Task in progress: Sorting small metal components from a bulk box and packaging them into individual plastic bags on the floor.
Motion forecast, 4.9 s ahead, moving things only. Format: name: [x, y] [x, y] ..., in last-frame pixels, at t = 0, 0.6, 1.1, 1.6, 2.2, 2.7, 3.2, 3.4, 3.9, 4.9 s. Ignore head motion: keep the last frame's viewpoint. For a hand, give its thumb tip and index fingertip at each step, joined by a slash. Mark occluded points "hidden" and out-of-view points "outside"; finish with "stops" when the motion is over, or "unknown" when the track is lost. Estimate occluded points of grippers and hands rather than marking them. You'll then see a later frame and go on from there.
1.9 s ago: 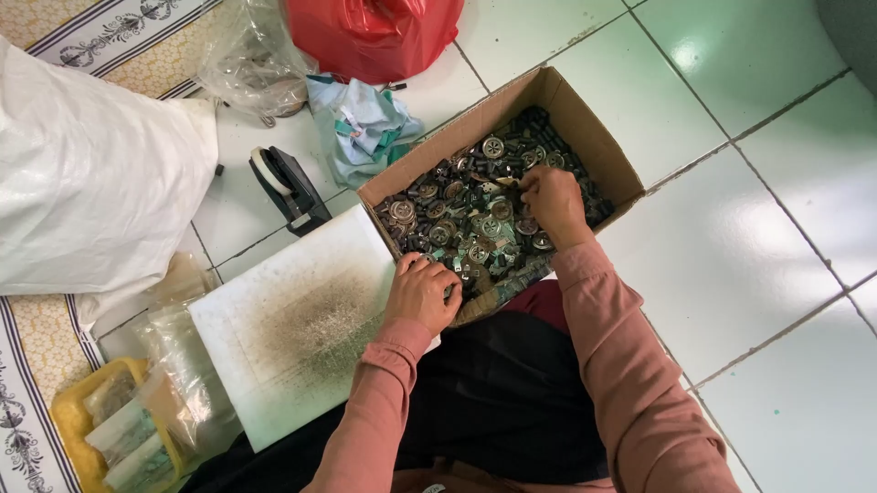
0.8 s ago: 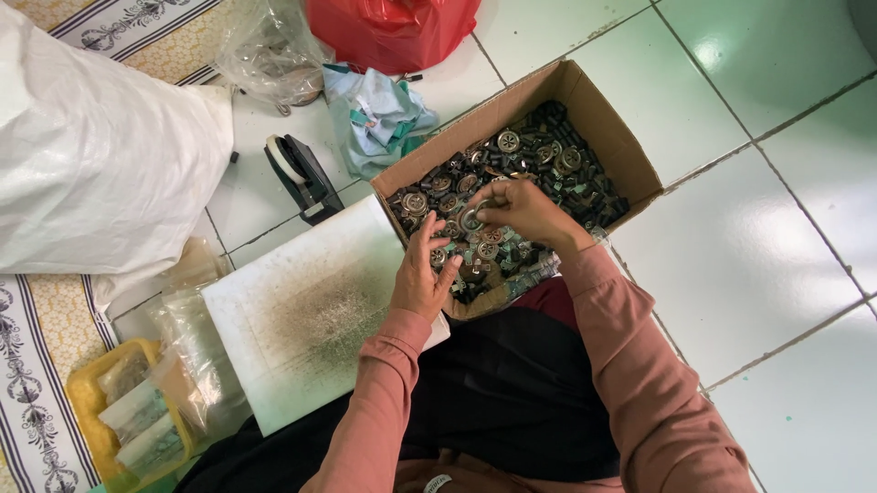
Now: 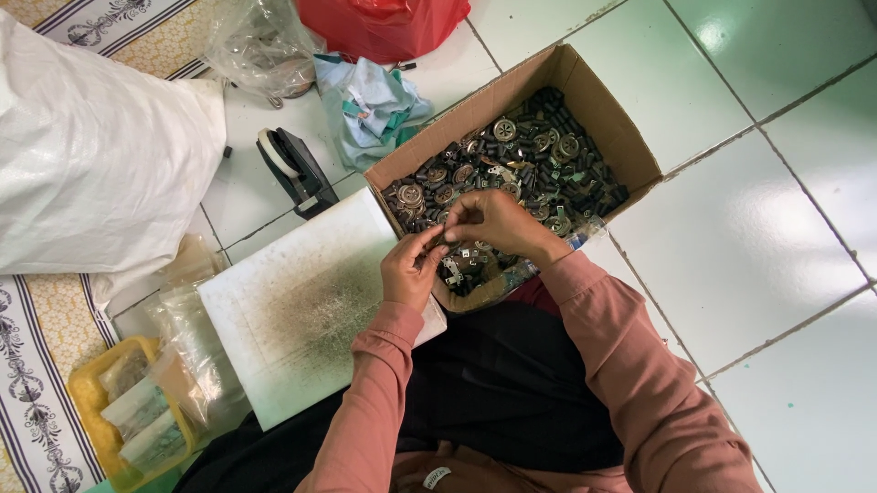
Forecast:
round metal disc: [443, 234] [453, 236] [453, 237] [456, 237] [447, 241] [270, 363] [208, 353] [195, 348] [194, 347] [213, 360]
bunch of round metal discs: hidden hidden [511, 160] [519, 171] [498, 199] [441, 239] [303, 273] [301, 272] [299, 281] [297, 309]
left hand: [447, 242]/[440, 220] [444, 242]/[440, 222] [444, 241]/[440, 221] [446, 242]/[443, 223] [443, 242]/[439, 222] [297, 349]/[278, 328] [249, 335]/[231, 321] [240, 332]/[223, 318] [240, 330]/[224, 317] [254, 332]/[242, 320]
right hand: [444, 235]/[447, 226] [486, 224]/[474, 213] [512, 158]/[505, 160] [516, 173]/[526, 175] [494, 209]/[499, 199] [429, 244]/[446, 231] [288, 281]/[293, 265] [294, 265]/[291, 257] [286, 296]/[282, 264] [286, 317]/[297, 303]

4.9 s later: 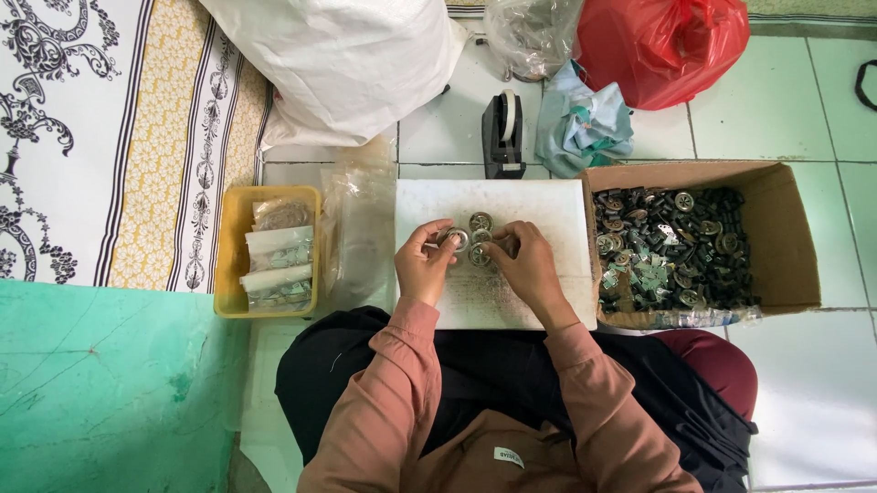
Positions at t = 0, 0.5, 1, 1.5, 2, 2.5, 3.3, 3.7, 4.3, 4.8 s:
round metal disc: [455, 240] [455, 237] [456, 236] [458, 239] [458, 238] [480, 250] [494, 225] stops
bunch of round metal discs: [480, 242] [480, 250] [481, 253] [482, 258] stops
left hand: [457, 239]/[450, 224] [457, 237]/[450, 222] [455, 236]/[450, 221] [459, 238]/[453, 223] [456, 235]/[458, 222] [479, 248]/[476, 235] [484, 268]/[484, 239] [560, 295]/[564, 265] [617, 254]/[616, 237] [649, 254]/[641, 232]
right hand: [489, 242]/[498, 236] [483, 260]/[485, 253] [494, 253]/[491, 251] [486, 274]/[492, 262] [489, 269]/[493, 260] [493, 263]/[499, 252] [503, 225]/[506, 219] [642, 228]/[639, 220] [603, 252]/[602, 231] [670, 249]/[666, 238]

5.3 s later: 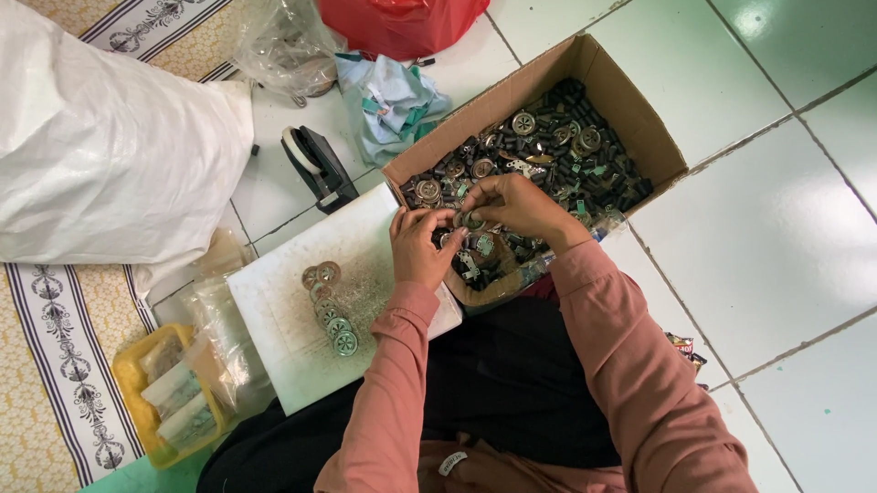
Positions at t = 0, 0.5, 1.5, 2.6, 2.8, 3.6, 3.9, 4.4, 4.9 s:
round metal disc: [465, 219] [459, 217] [455, 219] [441, 213] [437, 273] [292, 313] [295, 310] [316, 312] [313, 313]
small stack of metal discs: hidden [478, 198] [491, 208] [479, 184] [485, 193] [349, 268] [350, 269] [341, 292] [347, 294]
left hand: [466, 227]/[453, 214] [453, 222]/[447, 218] [450, 223]/[450, 207] [435, 227]/[429, 212] [422, 287]/[421, 272] [262, 347]/[243, 337] [260, 348]/[242, 336] [279, 347]/[265, 332] [278, 339]/[267, 327]
right hand: [472, 214]/[463, 208] [486, 193]/[482, 182] [499, 207]/[493, 190] [485, 187]/[484, 182] [486, 196]/[487, 193] [332, 283]/[333, 272] [329, 283]/[330, 272] [313, 303]/[315, 295] [332, 317]/[333, 301]

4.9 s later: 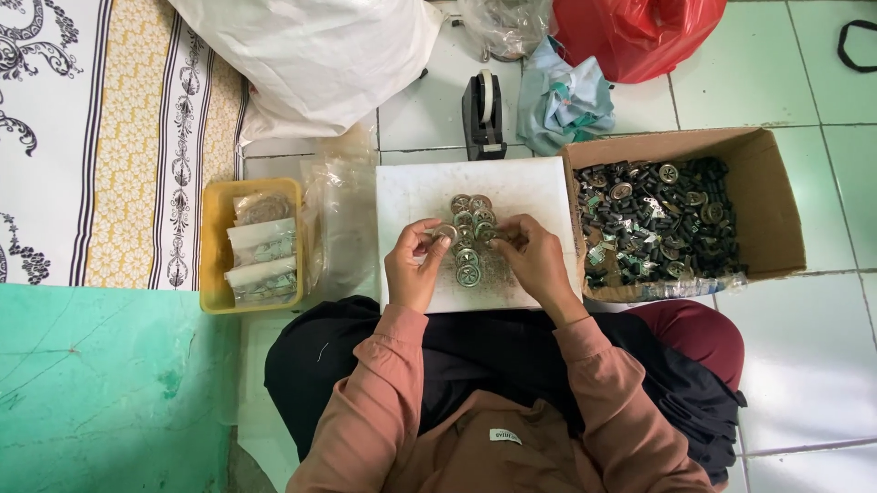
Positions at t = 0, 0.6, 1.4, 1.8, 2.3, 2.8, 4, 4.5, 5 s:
round metal disc: [445, 236] [466, 247] [490, 250] stops
round metal disc: hidden hidden hidden hidden hidden [650, 215] [635, 214] [630, 215] [638, 219]
left hand: [446, 238]/[438, 223] [470, 253]/[466, 236] [508, 262]/[508, 244] [627, 253]/[626, 229] [603, 258]/[600, 238] [633, 223]/[626, 204] [631, 221]/[621, 216] [629, 221]/[621, 217] [639, 219]/[632, 220]
right hand: [494, 243]/[500, 230] [476, 252]/[482, 240] [550, 245]/[551, 233] [649, 218]/[659, 199] [613, 206]/[606, 197] [659, 215]/[651, 206] [662, 221]/[661, 212] [672, 208]/[668, 205] [681, 212]/[675, 208]

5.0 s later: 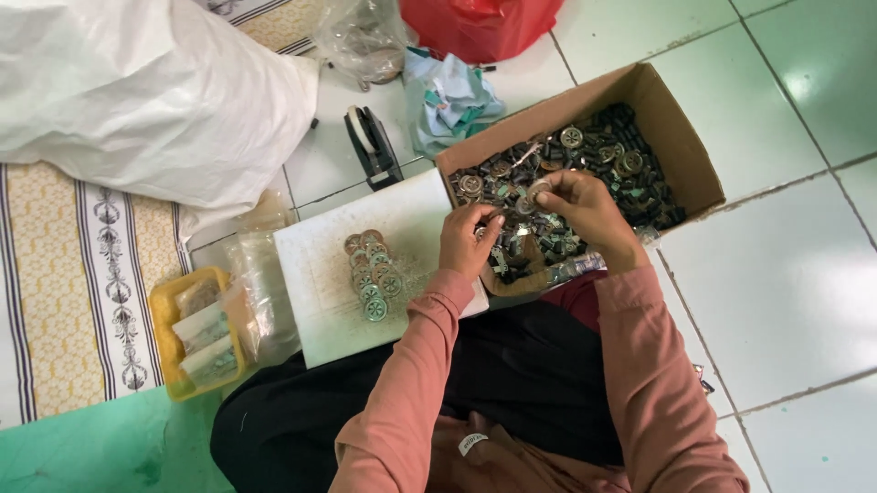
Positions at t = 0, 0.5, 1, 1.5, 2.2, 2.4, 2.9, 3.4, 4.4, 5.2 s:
round metal disc: [492, 218] [340, 314] [351, 303] [352, 302] [364, 307] [352, 300] [374, 315] [395, 304] stops
few round metal discs: [537, 193] [426, 282] [393, 286] [391, 302] [377, 316] [379, 323] stops
left hand: [500, 215]/[498, 215] [319, 322]/[319, 322] [322, 314]/[322, 316] [333, 314]/[333, 313] [350, 317]/[347, 314] [332, 311]/[334, 309] [364, 324]/[360, 317] [465, 301]/[465, 302] [491, 292]/[499, 286] [239, 307]/[237, 298]
right hand: [539, 195]/[535, 191] [425, 284]/[423, 270] [384, 292]/[386, 279] [385, 311]/[383, 296] [368, 326]/[369, 308] [370, 330]/[367, 317] [362, 335]/[364, 325] [514, 233]/[512, 223] [569, 238]/[571, 230] [276, 273]/[264, 268]

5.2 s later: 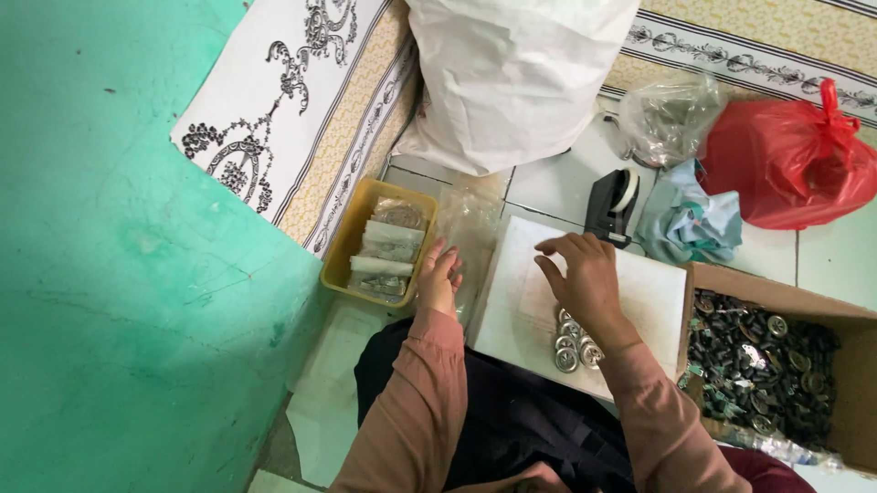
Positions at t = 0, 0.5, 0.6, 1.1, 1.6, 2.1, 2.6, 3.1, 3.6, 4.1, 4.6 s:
clear plastic bag: [466, 246] [466, 246] [466, 246] [466, 246] [467, 231] [471, 232] [478, 246] [560, 218] [565, 272] [458, 255] [465, 315]
left hand: [453, 254]/[444, 242] [436, 243]/[433, 228] [435, 242]/[432, 228] [437, 244]/[434, 230] [469, 248]/[447, 213] [469, 261]/[461, 263] [455, 261]/[454, 264] [469, 255]/[454, 231] [496, 271]/[491, 258] [426, 267]/[423, 262] [561, 365]/[549, 351]
right hand: [542, 261]/[540, 251] [483, 226]/[481, 206] [478, 225]/[475, 198] [484, 216]/[477, 203] [477, 222]/[476, 220] [499, 230]/[498, 211] [519, 226]/[516, 217] [630, 211]/[611, 200] [695, 294]/[671, 279] [644, 294]/[660, 267] [557, 358]/[555, 356]

